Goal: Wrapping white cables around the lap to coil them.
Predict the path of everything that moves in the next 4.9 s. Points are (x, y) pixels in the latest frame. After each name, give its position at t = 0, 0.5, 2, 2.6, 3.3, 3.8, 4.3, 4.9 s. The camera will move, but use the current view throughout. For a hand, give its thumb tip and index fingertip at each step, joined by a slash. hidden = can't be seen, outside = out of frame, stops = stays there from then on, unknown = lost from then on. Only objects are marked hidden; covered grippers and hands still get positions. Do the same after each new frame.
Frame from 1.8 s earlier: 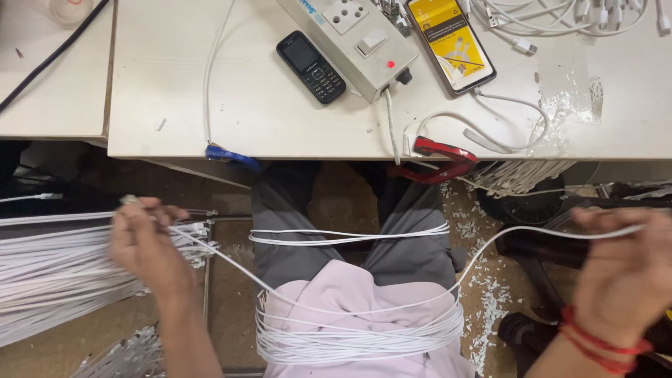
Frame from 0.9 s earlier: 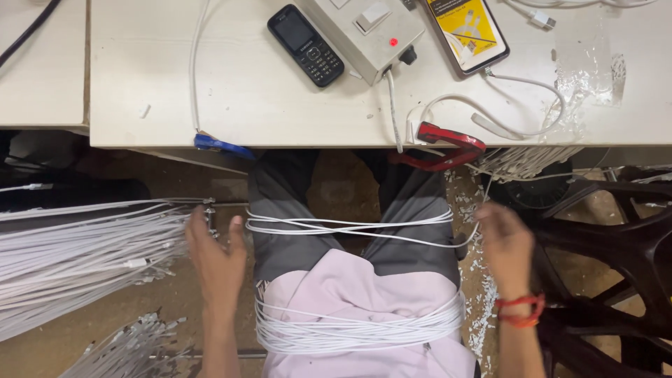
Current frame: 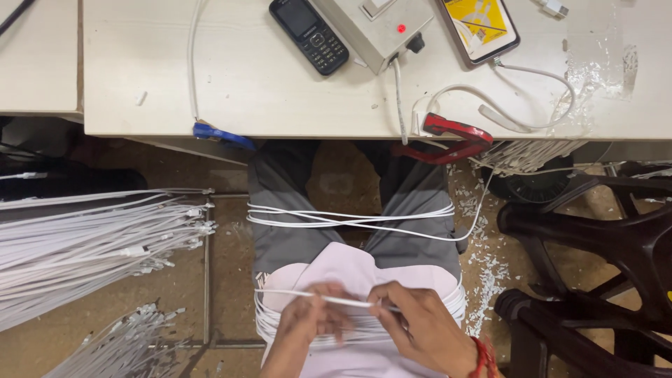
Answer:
white USB cable: (359, 303) (394, 283) (431, 265) (409, 245) (397, 239) (413, 245) (420, 230) (419, 228)
left hand: (325, 297)/(348, 309) (208, 278)/(232, 278) (212, 203)/(226, 215) (192, 142)/(219, 161) (192, 126)/(207, 149) (181, 130)/(216, 146) (198, 134)/(203, 155) (196, 134)/(205, 158)
right hand: (374, 311)/(377, 299) (557, 257)/(555, 269) (666, 256)/(661, 265) (435, 272)/(413, 276) (422, 247)/(401, 242) (435, 165)/(407, 170) (447, 140)/(416, 139) (434, 141)/(413, 150)

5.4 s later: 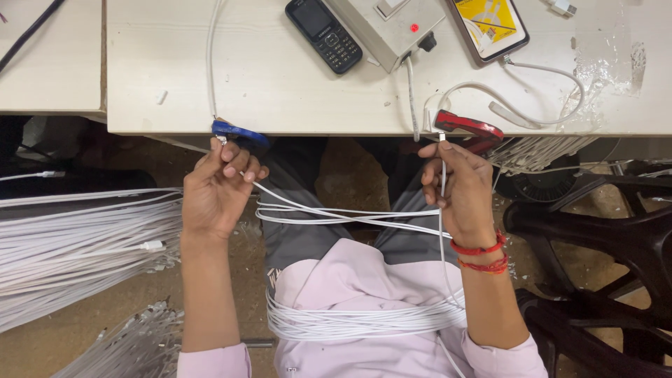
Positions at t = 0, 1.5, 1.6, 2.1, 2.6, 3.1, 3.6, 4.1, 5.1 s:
left hand: (211, 137)/(223, 162) (201, 143)/(236, 157) (196, 151)/(243, 158) (247, 200)/(268, 200) (283, 205)/(284, 200) (283, 202)/(281, 200) (275, 204)/(276, 200) (245, 202)/(258, 198) (216, 134)/(234, 144)
right hand: (445, 144)/(425, 155) (476, 157)/(419, 175) (474, 168)/(419, 183) (448, 195)/(421, 203) (470, 220)/(460, 214) (476, 222)/(455, 216) (484, 228)/(467, 217) (520, 190)/(508, 185) (442, 134)/(424, 147)

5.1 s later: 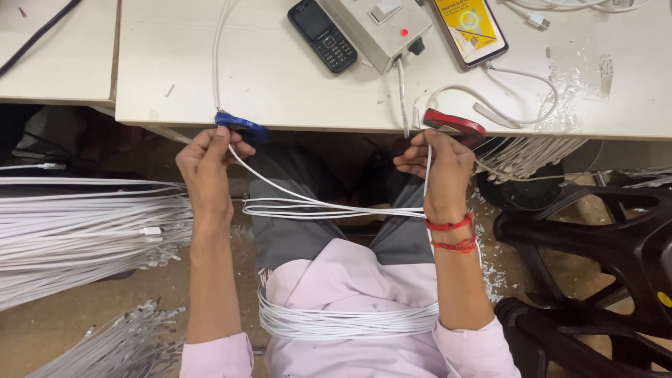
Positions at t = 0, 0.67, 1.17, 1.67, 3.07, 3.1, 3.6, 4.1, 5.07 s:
white USB cable: (414, 214) (420, 212) (444, 219) (428, 223) (397, 220) (397, 220) (397, 220) (397, 220) hidden
white USB cable: hidden hidden hidden hidden hidden hidden (374, 299) (416, 268) (422, 266)
left hand: (224, 127)/(239, 138) (220, 135)/(235, 143) (198, 183)/(209, 191) (108, 192)/(116, 186) (316, 238)/(316, 228) (323, 242)/(323, 232) (344, 291)/(368, 297) (255, 251)/(283, 262) (188, 225)/(215, 224)
right hand: (432, 131)/(416, 143) (604, 177)/(568, 190) unknown

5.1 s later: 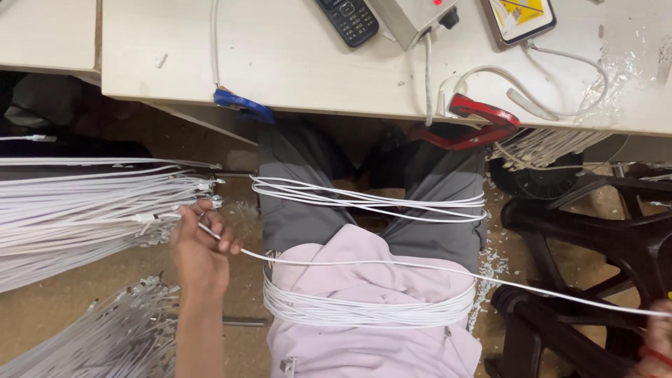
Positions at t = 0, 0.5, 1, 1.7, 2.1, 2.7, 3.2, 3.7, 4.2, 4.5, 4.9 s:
white USB cable: (430, 268) (443, 269) (454, 252) (448, 244) (452, 237) (447, 230) (449, 230) (447, 229) (449, 231) (462, 231) (469, 227)
left hand: (181, 207)/(211, 207) (178, 224)/(196, 217) (215, 229)/(222, 216) (247, 176)/(271, 171) (238, 122)/(252, 132) (228, 115)/(235, 127) (227, 116)/(231, 128) (230, 111)/(233, 124) (236, 107)/(235, 119) (229, 105)/(234, 115) (218, 119)/(244, 124)

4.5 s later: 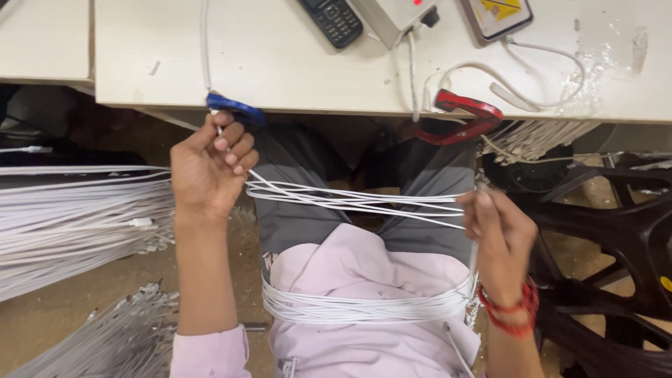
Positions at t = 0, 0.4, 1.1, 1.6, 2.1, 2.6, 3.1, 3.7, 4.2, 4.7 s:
white USB cable: (443, 224) (450, 219) (443, 215) (447, 217) (433, 213) stops
left hand: (214, 116)/(218, 125) (203, 130)/(229, 133) (214, 163)/(239, 162) (224, 180)/(255, 181) (245, 181)/(264, 183) (259, 178)/(266, 180) (277, 180)/(277, 174) (261, 181)/(271, 186) (240, 186)/(253, 176) (232, 187)/(246, 179)
right hand: (482, 195)/(460, 200) (448, 135)/(431, 144) (444, 128)/(426, 135) (459, 124)/(422, 139) (473, 158)/(427, 166) (452, 177)/(428, 179) (421, 188)/(432, 198) (415, 180)/(438, 204) (432, 182)/(443, 198) (447, 168)/(437, 169)

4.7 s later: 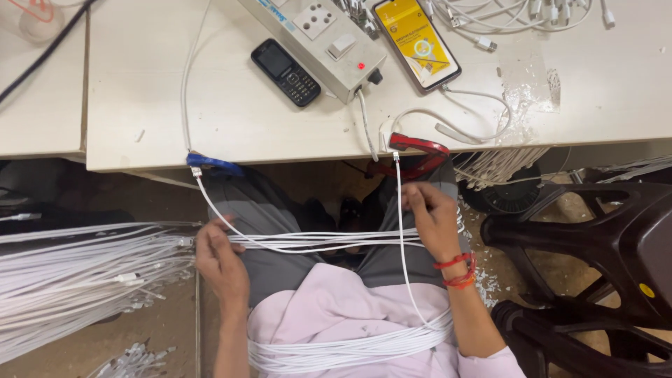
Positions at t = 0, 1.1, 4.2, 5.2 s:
white USB cable: (401, 238) (394, 243) (393, 235) (372, 239)
left hand: (214, 228)/(227, 220) (190, 164)/(208, 170) (166, 209)/(122, 217) (332, 343)/(335, 351)
right hand: (410, 189)/(403, 192) (393, 148)/(380, 164) (642, 221)/(637, 231) (369, 331)/(373, 322)

